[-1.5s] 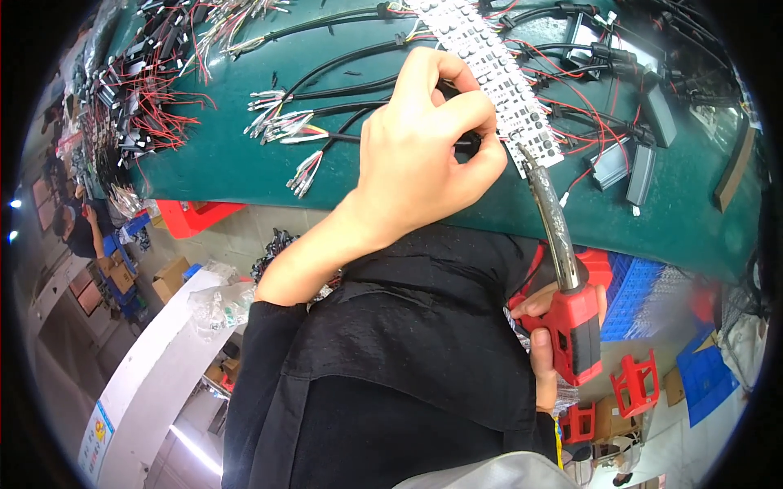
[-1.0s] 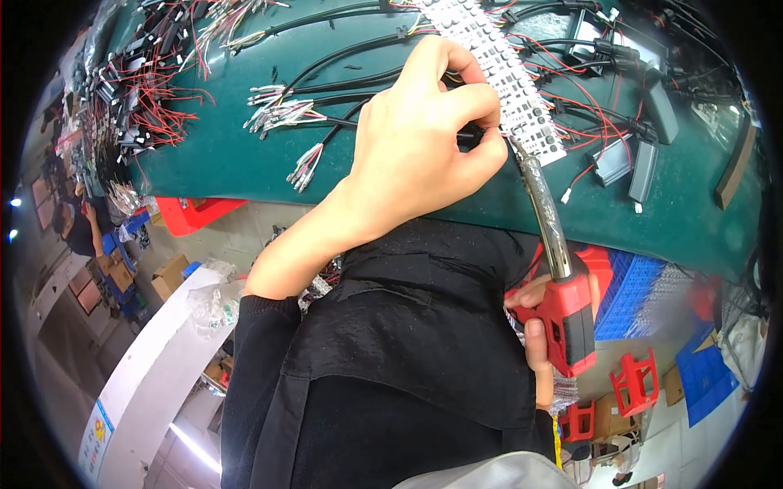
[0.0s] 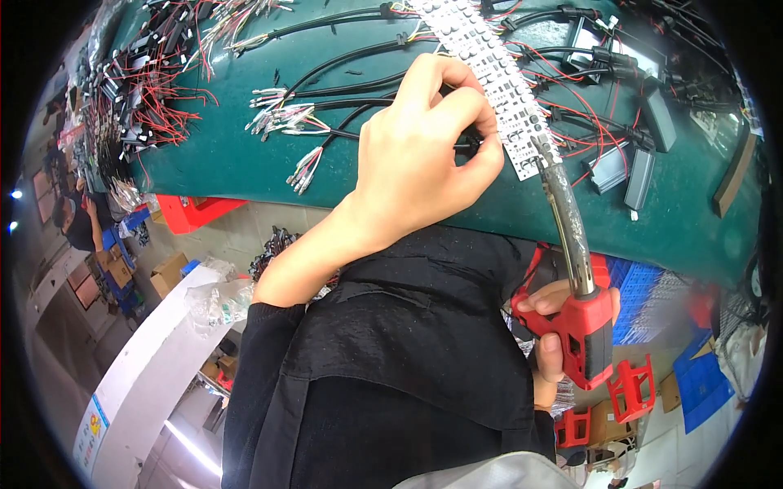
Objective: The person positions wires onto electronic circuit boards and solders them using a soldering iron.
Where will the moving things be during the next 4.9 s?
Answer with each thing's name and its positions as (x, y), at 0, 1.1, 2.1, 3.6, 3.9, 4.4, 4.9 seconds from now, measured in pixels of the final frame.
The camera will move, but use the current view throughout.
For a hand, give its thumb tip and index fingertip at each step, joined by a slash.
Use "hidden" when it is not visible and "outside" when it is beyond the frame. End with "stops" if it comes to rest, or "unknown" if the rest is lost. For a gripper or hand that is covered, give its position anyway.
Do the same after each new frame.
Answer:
red soldering gun: (586, 304) (570, 272) (582, 288) (584, 281) (577, 277) (577, 278) (608, 310)
black cable with colored wire ends: (352, 136) (359, 139) (360, 138) (355, 150) stops
right hand: (547, 340)/(589, 279) (533, 309)/(583, 250) (542, 328)/(604, 265) (543, 324)/(606, 256) (539, 318)/(599, 253) (538, 316)/(595, 253) (567, 346)/(635, 281)

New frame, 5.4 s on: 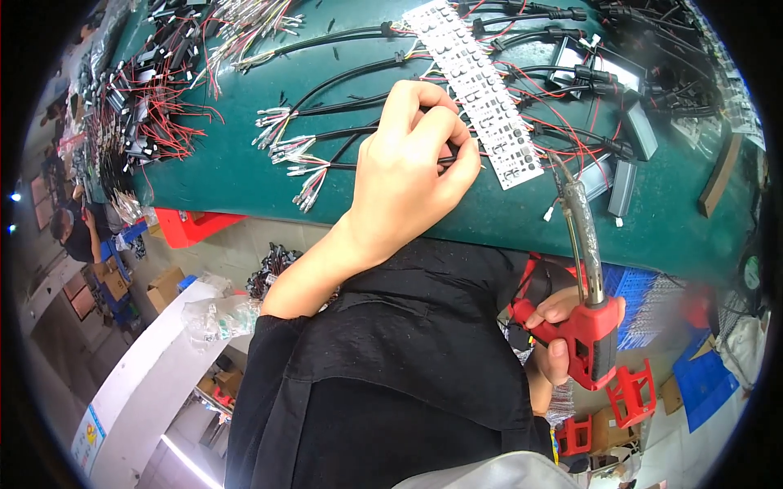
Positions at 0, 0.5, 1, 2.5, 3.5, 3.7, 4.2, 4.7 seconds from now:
red soldering gun: (595, 313) (595, 316) (584, 314) (582, 297) (614, 309) (625, 267) (601, 256) (591, 246)
black cable with colored wire ends: (349, 166) (337, 167) (346, 176) (378, 176) stops
black cable with colored wire ends: hidden hidden hidden hidden hidden (471, 199) (507, 260) (427, 211)
left hand: (465, 144)/(459, 139) (469, 175)/(482, 163) (469, 147)/(467, 141) (483, 150)/(472, 142) outside (429, 185)/(446, 171) (479, 272)/(508, 238) (503, 272)/(509, 253)
right hand: (557, 347)/(615, 283) (559, 350)/(617, 287) (551, 353)/(609, 286) (545, 329)/(603, 277) (566, 341)/(591, 289) (568, 308)/(589, 261) (533, 281)/(624, 239) (523, 270)/(621, 233)

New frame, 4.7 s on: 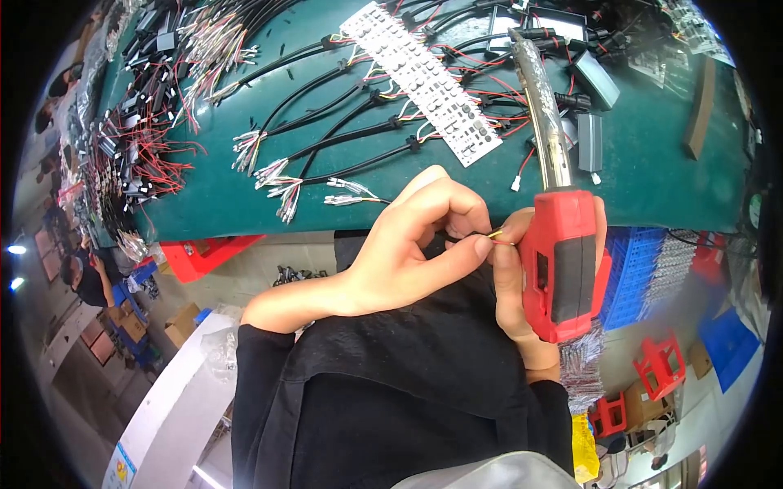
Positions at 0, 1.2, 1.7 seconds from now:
red soldering gun: (560, 205) (530, 268) (541, 275)
black cable with colored wire ends: (387, 202) (324, 178) (324, 176)
left hand: (476, 249)/(478, 229) (430, 142)/(428, 138) (430, 141)/(426, 136)
right hand: (495, 243)/(590, 185) (502, 301)/(544, 252) (509, 304)/(551, 250)

